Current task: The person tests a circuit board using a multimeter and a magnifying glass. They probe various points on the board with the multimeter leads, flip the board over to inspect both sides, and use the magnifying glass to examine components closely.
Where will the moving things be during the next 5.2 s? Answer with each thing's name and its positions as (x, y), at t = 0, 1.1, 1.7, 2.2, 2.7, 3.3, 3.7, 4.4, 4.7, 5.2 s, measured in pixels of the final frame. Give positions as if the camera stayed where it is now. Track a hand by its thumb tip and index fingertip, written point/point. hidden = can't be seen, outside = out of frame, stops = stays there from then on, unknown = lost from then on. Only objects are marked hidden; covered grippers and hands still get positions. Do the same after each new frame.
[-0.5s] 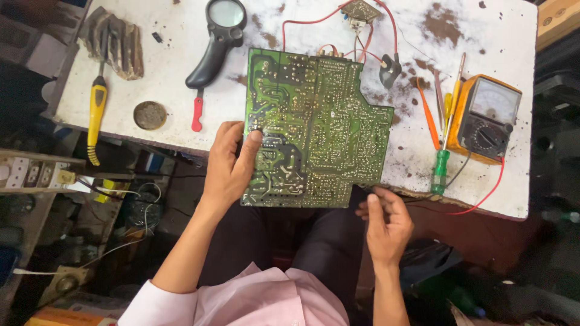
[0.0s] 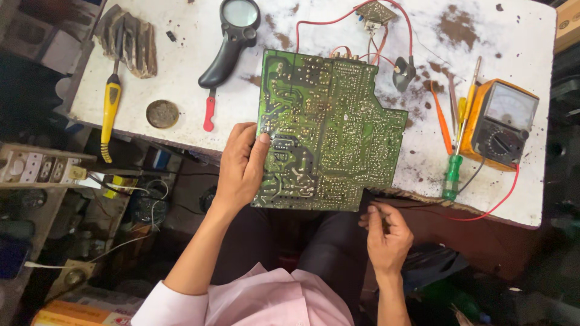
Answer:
yellow soldering iron: (111, 100) (111, 100) (111, 100) (111, 100) (111, 100) (111, 116) (169, 183) (195, 141) (193, 142) (189, 144)
black multimeter lead: (433, 204) (426, 208) (428, 207) (418, 211) (438, 200) (472, 181) stops
left hand: (266, 136)/(267, 132) (263, 137)/(267, 132) (265, 138)/(269, 136) (267, 137)/(271, 136) (243, 143)/(246, 131) (120, 134)/(108, 132) (180, 226)/(159, 210) (194, 221)/(190, 208) (199, 222)/(195, 209) (202, 222)/(202, 213)
right hand: (372, 208)/(372, 204) (403, 215)/(423, 218) (401, 208)/(396, 216) (372, 241)/(371, 243) (372, 249)/(377, 252) (348, 237)/(350, 232) (169, 209)/(159, 187) (177, 134)/(186, 129) (177, 137)/(182, 128) (176, 141)/(178, 126)

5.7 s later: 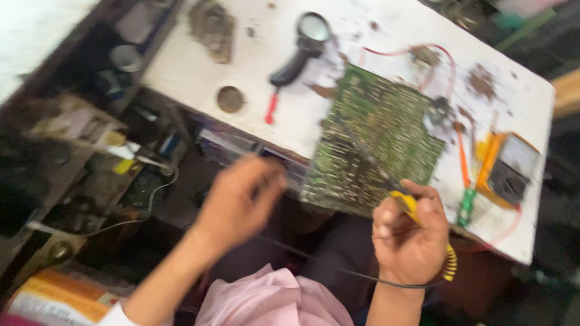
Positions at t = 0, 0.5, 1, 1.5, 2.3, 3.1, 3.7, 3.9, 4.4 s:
yellow soldering iron: (405, 201) (508, 291) (480, 239) (467, 227) (454, 217) (449, 220) stops
black magnifying glass: (303, 51) (306, 53) (395, 164) (437, 184) stops
left hand: (279, 184)/(277, 177) (305, 65)/(286, 53) (389, 198)/(378, 166) (426, 211)/(418, 194) (428, 209)/(419, 190) stops
right hand: (430, 204)/(408, 184) (531, 305)/(509, 281) (492, 246)/(482, 236) (481, 231)/(470, 227) (459, 221)/(459, 212) (452, 225)/(454, 212) (457, 226)/(456, 214) stops

